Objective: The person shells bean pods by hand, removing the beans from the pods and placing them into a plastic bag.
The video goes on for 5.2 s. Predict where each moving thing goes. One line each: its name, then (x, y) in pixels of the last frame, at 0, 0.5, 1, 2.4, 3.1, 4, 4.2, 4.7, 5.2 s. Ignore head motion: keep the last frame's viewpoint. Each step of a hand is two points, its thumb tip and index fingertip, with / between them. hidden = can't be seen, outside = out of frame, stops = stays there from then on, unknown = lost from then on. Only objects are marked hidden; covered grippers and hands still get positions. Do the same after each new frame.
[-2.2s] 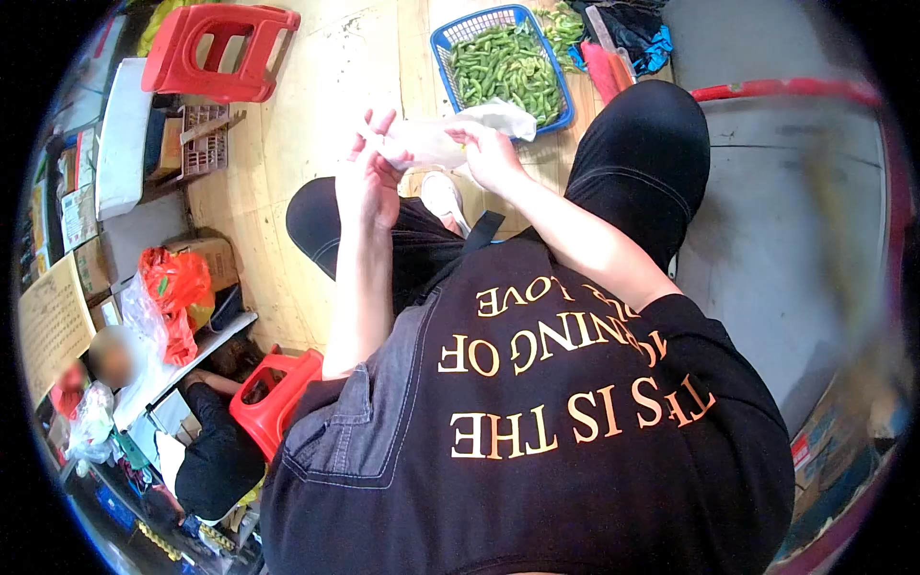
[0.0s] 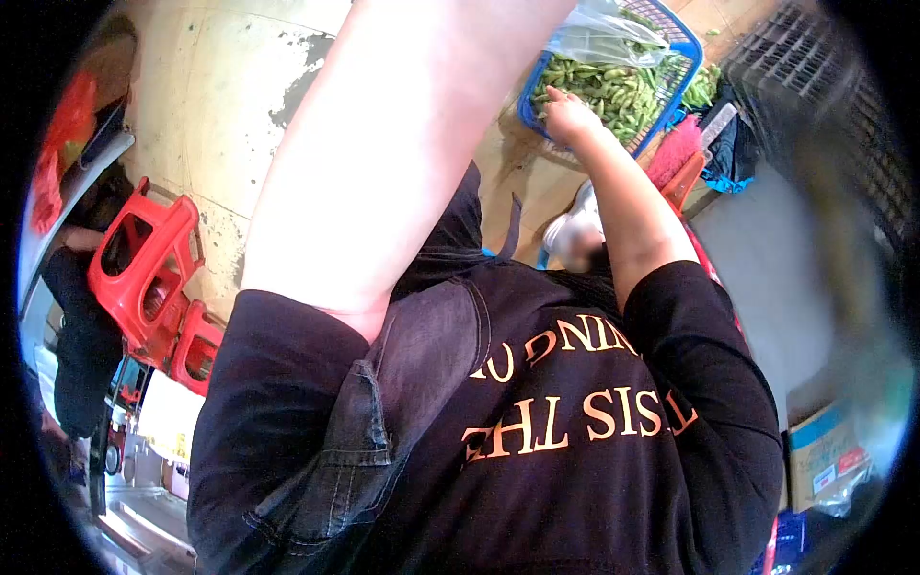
green bean pod: hidden hidden (666, 123) (744, 252) (783, 281) (752, 280) (746, 280) (808, 358) (794, 271)

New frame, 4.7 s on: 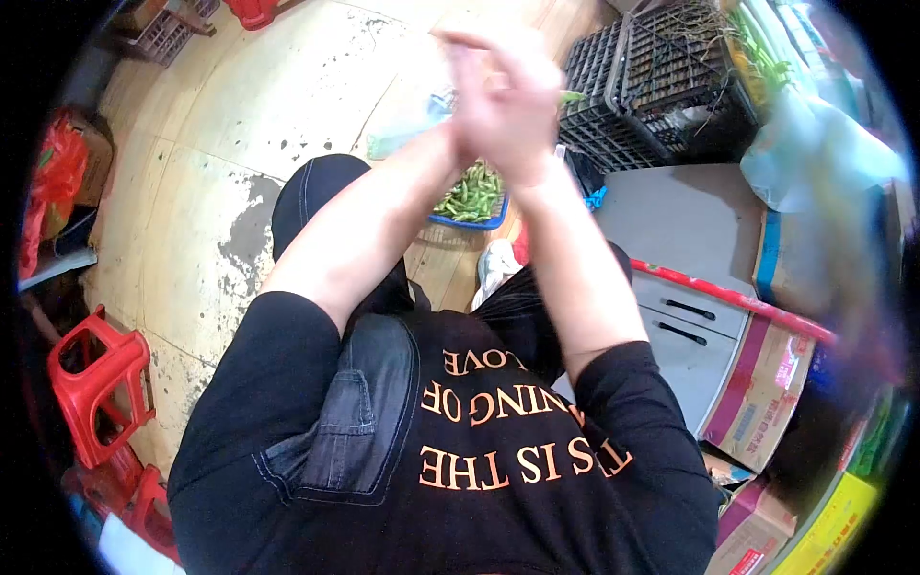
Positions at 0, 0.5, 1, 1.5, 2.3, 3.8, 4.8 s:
green bean pod: (571, 96) (567, 112) (559, 124) (549, 119) (558, 110) (563, 114) (552, 120)
left hand: (552, 76)/(561, 85) (560, 106)/(558, 109) (557, 107)/(553, 110) (556, 119)/(552, 111) (563, 119)/(558, 99) (558, 116)/(563, 91) (550, 114)/(556, 99)
right hand: (458, 48)/(449, 31) (569, 119)/(569, 105) (564, 134)/(565, 120) (555, 134)/(554, 133) (555, 132)/(547, 132) (571, 122)/(551, 138) (557, 126)/(558, 104)

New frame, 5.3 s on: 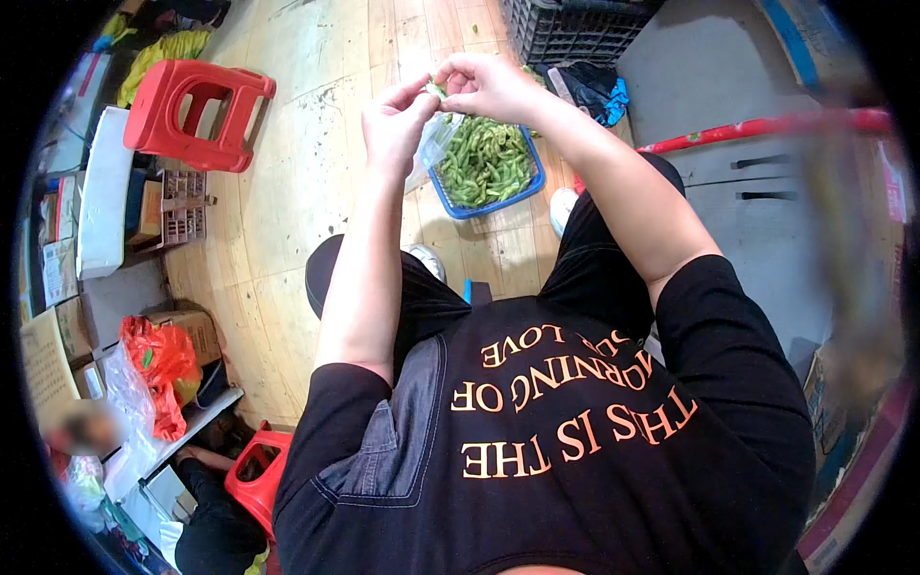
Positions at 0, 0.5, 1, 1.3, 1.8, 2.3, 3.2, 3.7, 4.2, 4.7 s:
green bean pod: (436, 91) (446, 96) (471, 80) (561, 17) (582, 13) (485, 50) (483, 79) (532, 55) hidden hidden
shelled green beans: hidden hidden hidden hidden hidden hidden hidden hidden (498, 264) (467, 303)
left hand: (431, 94)/(429, 76) (441, 95)/(443, 83) (458, 82)/(461, 70) (493, 86)/(493, 80) (540, 68)/(535, 54) (475, 55)/(478, 48) (480, 90)/(475, 80) (490, 118)/(491, 104) (490, 255)/(495, 245) (457, 289)/(476, 275)
right hand: (444, 106)/(440, 85) (454, 105)/(448, 85) (480, 80)/(480, 67) (574, 2)/outside (586, 11)/(575, 3) (491, 54)/(485, 50) (485, 75)/(481, 69) (528, 58)/(524, 55) (547, 85)/(537, 64) (541, 171)/(524, 156)

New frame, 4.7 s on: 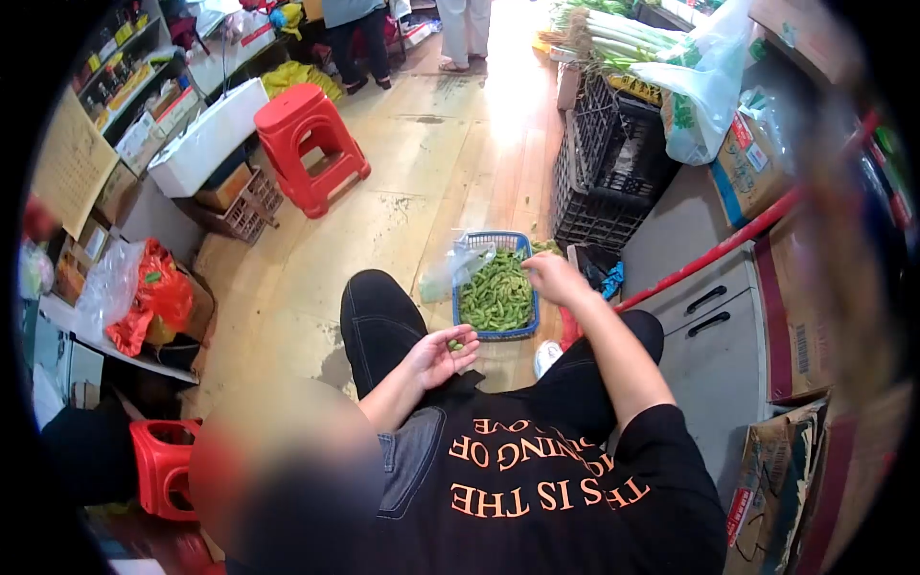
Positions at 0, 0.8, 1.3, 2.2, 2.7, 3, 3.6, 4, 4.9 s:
clear plastic bag: (451, 270) (451, 270) (451, 270) (451, 270) (446, 282) (444, 278) (487, 207) (492, 232) (486, 208)
shelled green beans: (454, 345) hidden hidden hidden hidden hidden hidden hidden (492, 202)
left hand: (453, 330)/(468, 328) (506, 325)/(515, 310) (530, 247)/(539, 244) (489, 218)/(492, 220) (482, 224)/(487, 222) (477, 220)/(480, 218) (447, 167)/(454, 164) (487, 172)/(494, 172) (483, 158)/(482, 143)
right hand: (533, 275)/(525, 265) (503, 310)/(488, 312) (495, 284)/(489, 289) (428, 297)/(432, 299) (441, 278)/(446, 282) (440, 255)/(438, 258) (462, 169)/(458, 170) (493, 178)/(492, 179) (499, 181)/(489, 185)

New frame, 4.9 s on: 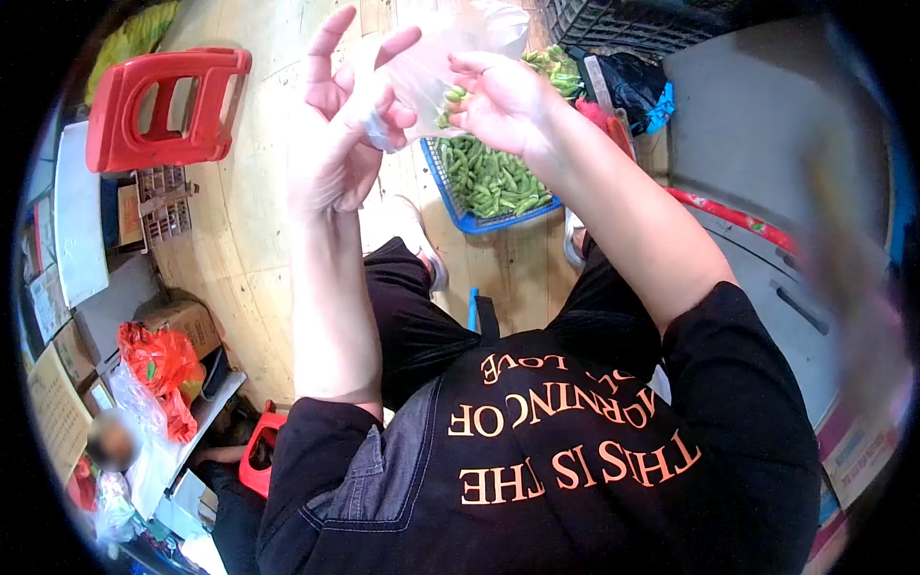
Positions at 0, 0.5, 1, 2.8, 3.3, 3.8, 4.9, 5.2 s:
clear plastic bag: (438, 69) (383, 104) (351, 125) hidden hidden hidden (395, 177) (395, 177)
left hand: (378, 84)/(359, 9) (297, 117)/(285, 73) (309, 124)/(319, 123) unknown
right hand: (452, 52)/(429, 61) (468, 15)/(442, 19) outside unknown

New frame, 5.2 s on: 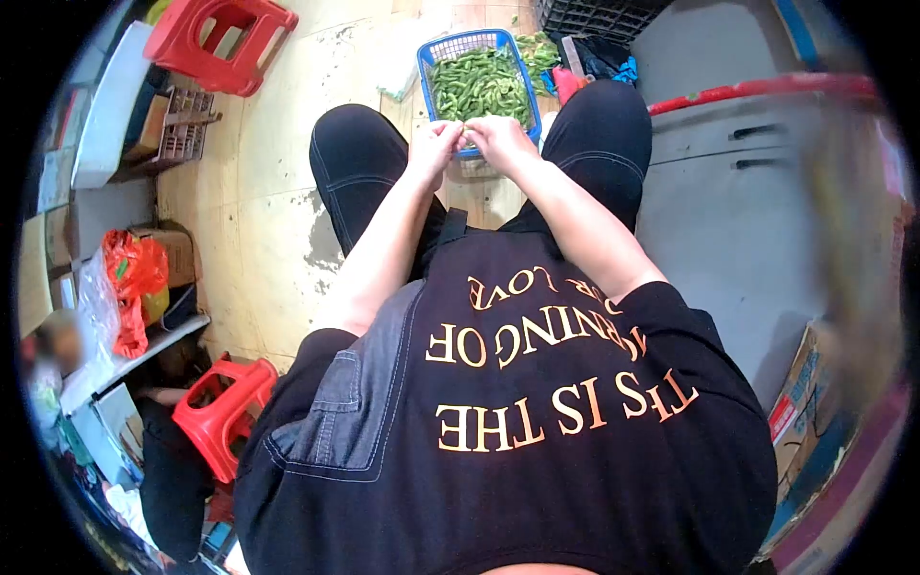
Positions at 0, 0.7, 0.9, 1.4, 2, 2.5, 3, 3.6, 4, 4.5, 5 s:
green bean pod: (464, 128) (459, 102) (463, 116) (467, 112) (469, 118) (472, 119) (470, 111) (458, 115) (459, 116) (472, 124) (489, 111)
left hand: (460, 123)/(466, 129) (449, 104)/(458, 108) (455, 110)/(463, 115) (465, 118)/(467, 109) (471, 122)/(471, 114) (473, 124)/(472, 117) (465, 118)/(464, 111) (456, 115)/(451, 109) (458, 117)/(455, 112) (466, 122)/(466, 124) (473, 133)/(474, 122)
right hand: (470, 134)/(469, 129) (462, 104)/(457, 101) (481, 85)/(474, 83) (469, 106)/(464, 104) (472, 110)/(466, 108) (471, 110)/(467, 111) (475, 109)/(469, 108) (466, 119)/(461, 109) (494, 98)/(485, 94) (477, 119)/(471, 115) (497, 106)/(489, 102)

